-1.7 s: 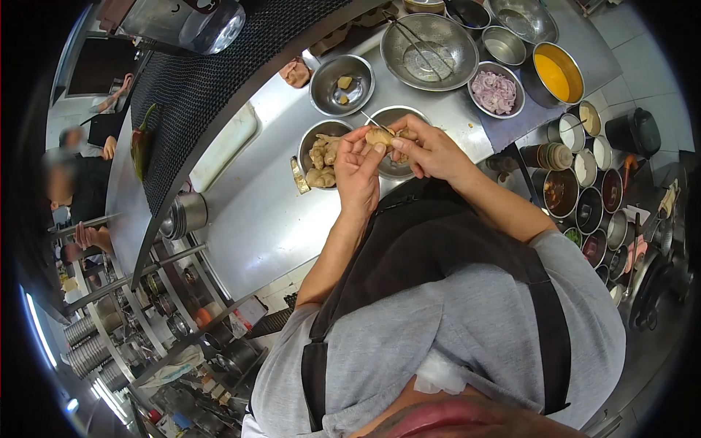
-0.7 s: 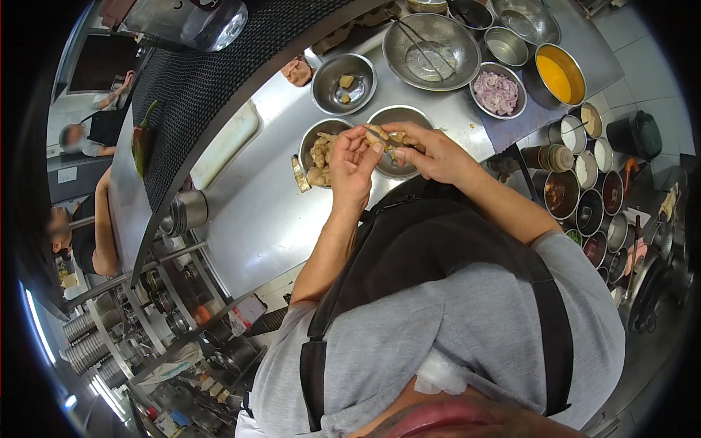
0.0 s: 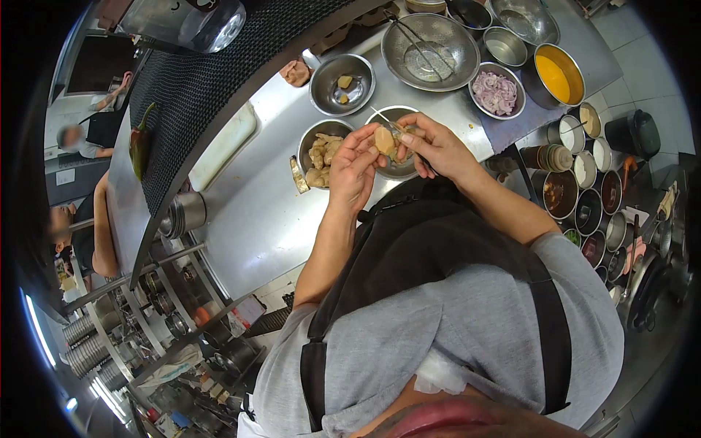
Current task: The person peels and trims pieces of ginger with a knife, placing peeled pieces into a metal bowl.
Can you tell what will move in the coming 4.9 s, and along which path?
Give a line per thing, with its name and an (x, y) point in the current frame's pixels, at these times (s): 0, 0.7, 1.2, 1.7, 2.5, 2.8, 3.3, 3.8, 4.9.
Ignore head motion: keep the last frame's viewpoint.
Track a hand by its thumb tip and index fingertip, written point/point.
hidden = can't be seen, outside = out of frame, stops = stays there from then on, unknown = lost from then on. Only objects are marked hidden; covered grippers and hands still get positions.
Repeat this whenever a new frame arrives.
small ginger piece: (384, 140) (358, 132) (371, 132) (378, 140) (372, 129) (375, 132) (385, 140) (379, 141) (365, 137)
paring knife: (396, 128) (398, 142) (392, 147) (395, 138) (395, 145) (392, 142) (392, 132) (395, 151) (398, 138)
left hand: (373, 147)/(375, 125) (353, 136)/(350, 121) (366, 139)/(360, 124) (378, 145)/(368, 133) (368, 138)/(361, 120) (375, 144)/(363, 127) (384, 151)/(372, 131) (367, 146)/(372, 132) (361, 144)/(360, 127)
right hand: (405, 134)/(397, 127) (406, 154)/(393, 133) (399, 159)/(387, 127) (398, 151)/(390, 128) (402, 158)/(388, 122) (400, 151)/(388, 127) (404, 150)/(396, 139) (402, 163)/(390, 131) (409, 151)/(396, 126)

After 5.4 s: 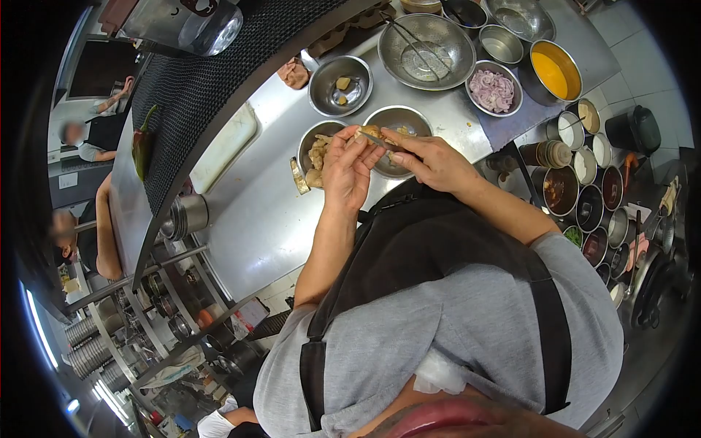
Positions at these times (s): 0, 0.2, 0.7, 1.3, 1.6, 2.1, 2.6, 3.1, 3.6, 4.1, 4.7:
left hand: (361, 137)/(358, 127) (361, 137)/(357, 130) (364, 139)/(355, 133) (366, 141)/(360, 123) (368, 142)/(363, 121) (375, 148)/(366, 130) (359, 140)/(352, 119) (365, 138)/(359, 126) (376, 145)/(367, 135) (374, 145)/(369, 128) (380, 153)/(368, 133)

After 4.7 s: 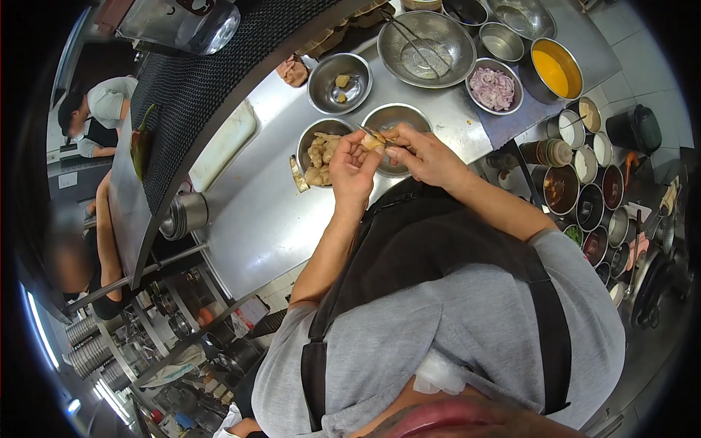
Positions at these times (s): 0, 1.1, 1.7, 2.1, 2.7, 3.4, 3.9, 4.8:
small ginger piece: (372, 142) (396, 135) (439, 160) (419, 164) (349, 174) (332, 151) (356, 144) (375, 143)
paring knife: (386, 140) (408, 135) (448, 156) (443, 142) (391, 139) (382, 140) (374, 154) (379, 133)
left hand: (380, 151)/(368, 131) (390, 139)/(380, 124) (434, 163)/(432, 147) (412, 165)/(414, 148) (343, 175)/(344, 161) (321, 154)/(325, 140) (356, 156)/(351, 134) (377, 154)/(367, 132)
right hand: (393, 153)/(388, 140) (416, 156)/(400, 127) (449, 170)/(440, 160) (450, 153)/(440, 139) (393, 147)/(385, 131) (390, 149)/(381, 134) (381, 165)/(365, 138) (389, 147)/(384, 142)

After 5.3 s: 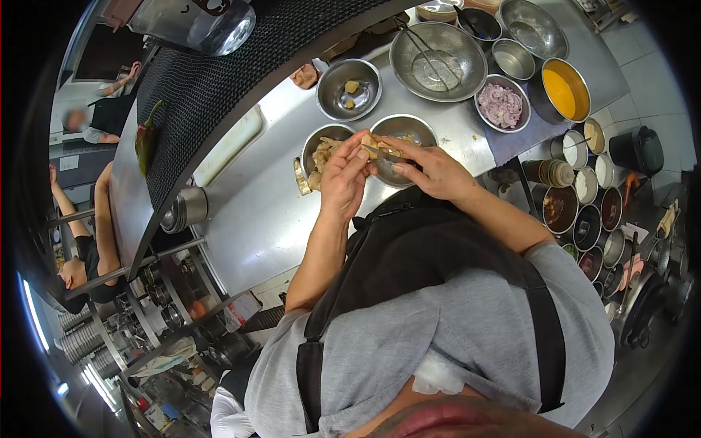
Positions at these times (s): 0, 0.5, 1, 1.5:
small ginger piece: (369, 145) (377, 156) (333, 124) (357, 85)
paring knife: (390, 157) (383, 151) (404, 142) (407, 156)
left hand: (364, 151)/(367, 131) (372, 162)/(373, 141) (336, 130)/(332, 118) (328, 159)/(324, 146)
right hand: (398, 166)/(387, 138) (394, 162)/(387, 149) (409, 153)/(401, 130) (412, 167)/(404, 144)

